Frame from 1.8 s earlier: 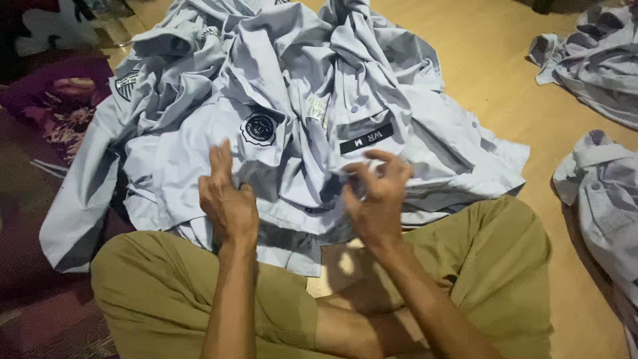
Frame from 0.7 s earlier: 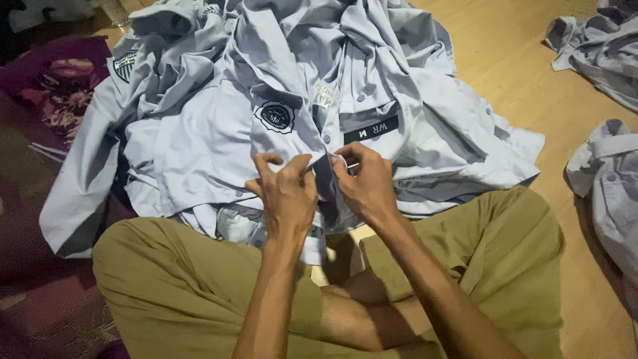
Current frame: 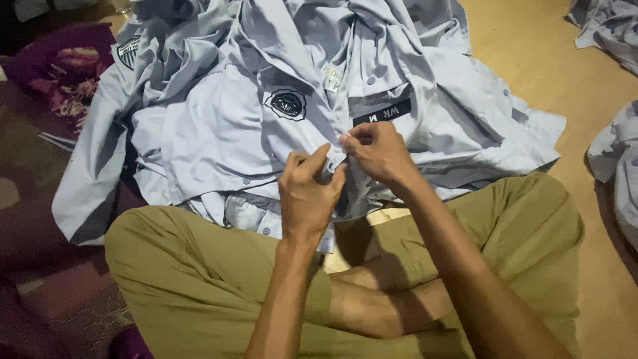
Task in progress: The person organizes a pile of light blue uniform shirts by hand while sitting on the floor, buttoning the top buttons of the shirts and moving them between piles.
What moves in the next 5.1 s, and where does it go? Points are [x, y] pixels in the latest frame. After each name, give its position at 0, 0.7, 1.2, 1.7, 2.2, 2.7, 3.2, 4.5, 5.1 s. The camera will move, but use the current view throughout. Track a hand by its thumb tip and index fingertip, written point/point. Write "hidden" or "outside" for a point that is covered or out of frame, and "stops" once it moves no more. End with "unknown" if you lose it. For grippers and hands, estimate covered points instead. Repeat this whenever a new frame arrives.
left hand: [340, 168]/[329, 149] [311, 150]/[312, 145] [306, 155]/[317, 148] [327, 156]/[309, 139] [295, 134]/[299, 131] [321, 116]/[324, 113] [312, 159]/[311, 158] [323, 156]/[324, 155] [327, 156]/[330, 156]
right hand: [342, 136]/[344, 138] [349, 158]/[357, 150] [333, 156]/[344, 139] [332, 132]/[336, 130] [333, 131]/[335, 129] [339, 127]/[338, 125] [337, 150]/[342, 147] [331, 159]/[335, 157] [337, 166]/[338, 159]

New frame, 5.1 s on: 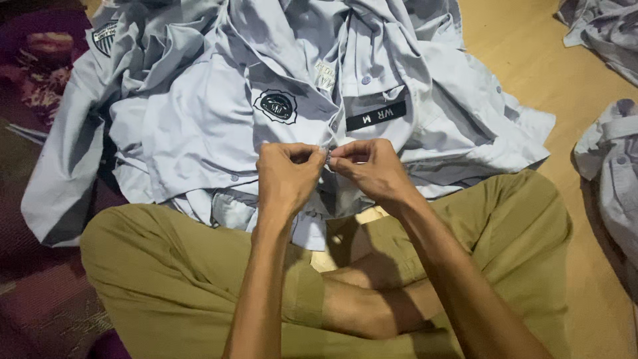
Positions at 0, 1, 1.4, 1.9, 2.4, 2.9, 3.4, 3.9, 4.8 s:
left hand: [321, 153]/[323, 153] [317, 154]/[321, 156] [313, 152]/[317, 157] [320, 163]/[324, 156] [325, 160]/[326, 155] [324, 162]/[323, 154] [335, 162]/[336, 157] [330, 160]/[331, 164] [325, 160]/[326, 165]

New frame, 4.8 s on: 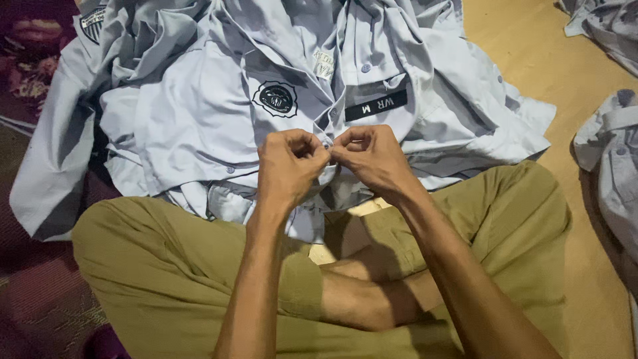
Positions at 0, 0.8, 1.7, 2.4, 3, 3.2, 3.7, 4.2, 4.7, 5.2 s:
left hand: [322, 151]/[324, 156] [322, 145]/[319, 144] [316, 146]/[321, 144] [323, 116]/[324, 121] [307, 105]/[308, 109] [307, 101]/[303, 81] [320, 113]/[317, 106] [303, 112]/[293, 105] [315, 107]/[301, 95] [310, 115]/[305, 106]
right hand: [327, 152]/[328, 153] [324, 149]/[328, 146] [325, 151]/[322, 145] [325, 116]/[330, 116] [346, 102]/[352, 106] [332, 107]/[340, 98] [320, 109]/[325, 98] [325, 104]/[333, 100] [320, 111]/[318, 102] [316, 113]/[316, 104]

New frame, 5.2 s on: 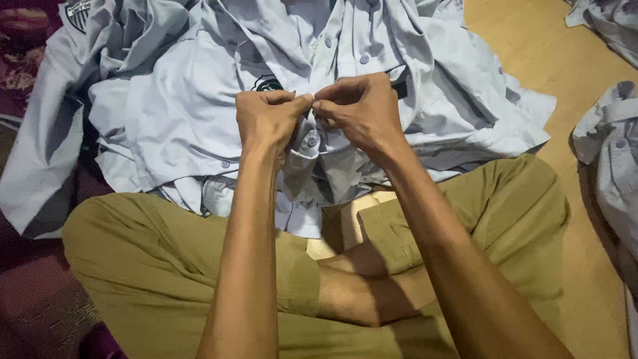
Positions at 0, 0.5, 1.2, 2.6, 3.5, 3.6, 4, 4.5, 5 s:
left hand: [307, 108]/[302, 99] [307, 110]/[301, 106] [310, 107]/[311, 106] [320, 109]/[311, 96] [316, 113]/[318, 99] [319, 111]/[320, 100] [311, 110]/[312, 107] [309, 111]/[314, 111] [319, 110]/[324, 109]
right hand: [313, 107]/[314, 97] [318, 109]/[317, 98] [321, 103]/[325, 100] [325, 112]/[323, 108] [321, 110]/[320, 114] [323, 109]/[322, 114] [323, 110]/[320, 117] [331, 112]/[325, 117] [338, 111]/[338, 109]

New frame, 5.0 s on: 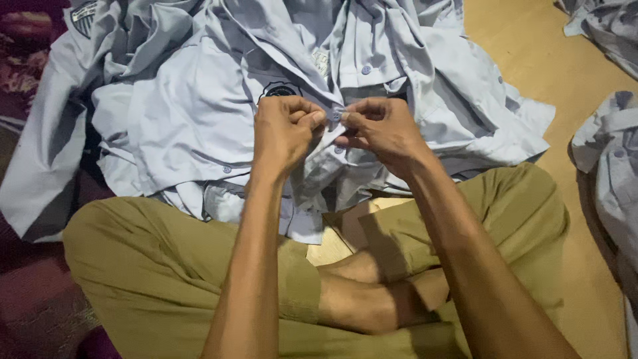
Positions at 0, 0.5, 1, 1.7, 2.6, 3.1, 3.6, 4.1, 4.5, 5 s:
light blue uniform shirt with black name tag: [322, 69] [322, 71] [324, 92] [322, 87] [330, 85] [330, 84] [330, 84] [328, 82] [330, 76] [328, 71]
left hand: [322, 117]/[326, 116] [299, 83]/[300, 91] [334, 138]/[323, 138] [293, 93]/[288, 105] [333, 96]/[329, 95] [331, 96]/[329, 104] [329, 95]/[332, 99] [324, 103]/[325, 115] [336, 89]/[340, 94] [336, 91]/[334, 80]
right hand: [340, 118]/[340, 116] [328, 126]/[327, 124] [346, 133]/[344, 133] [318, 95]/[324, 101] [342, 95]/[342, 101] [336, 97]/[335, 105] [336, 92]/[337, 99] [339, 90]/[338, 97] [345, 87]/[333, 88] [337, 85]/[339, 84]

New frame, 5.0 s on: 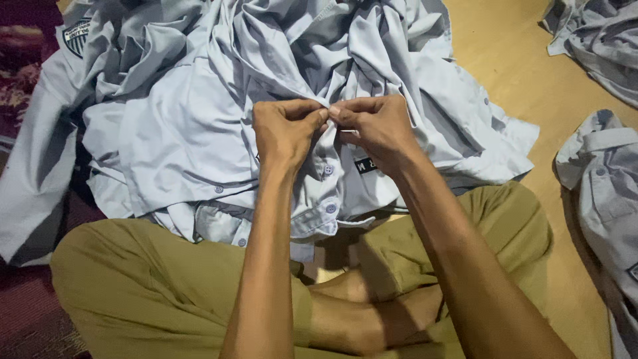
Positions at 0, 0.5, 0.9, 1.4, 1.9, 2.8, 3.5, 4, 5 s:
light blue uniform shirt with black name tag: [319, 96] [319, 97] [322, 99] [330, 120] [326, 118] [325, 119] stops
left hand: [327, 115]/[325, 105] [323, 113]/[322, 116] [325, 119]/[326, 125] [344, 161]/[344, 166] [317, 143]/[318, 142] [313, 105]/[296, 108] [283, 109]/[273, 114] [320, 92]/[301, 87] [320, 109]/[307, 107]
right hand: [328, 110]/[330, 108] [333, 105]/[329, 108] [336, 112]/[332, 119] [346, 150]/[343, 161] [338, 137]/[339, 149] [338, 120]/[337, 111] [326, 106]/[331, 108] [319, 114]/[328, 117] [329, 112]/[326, 107]

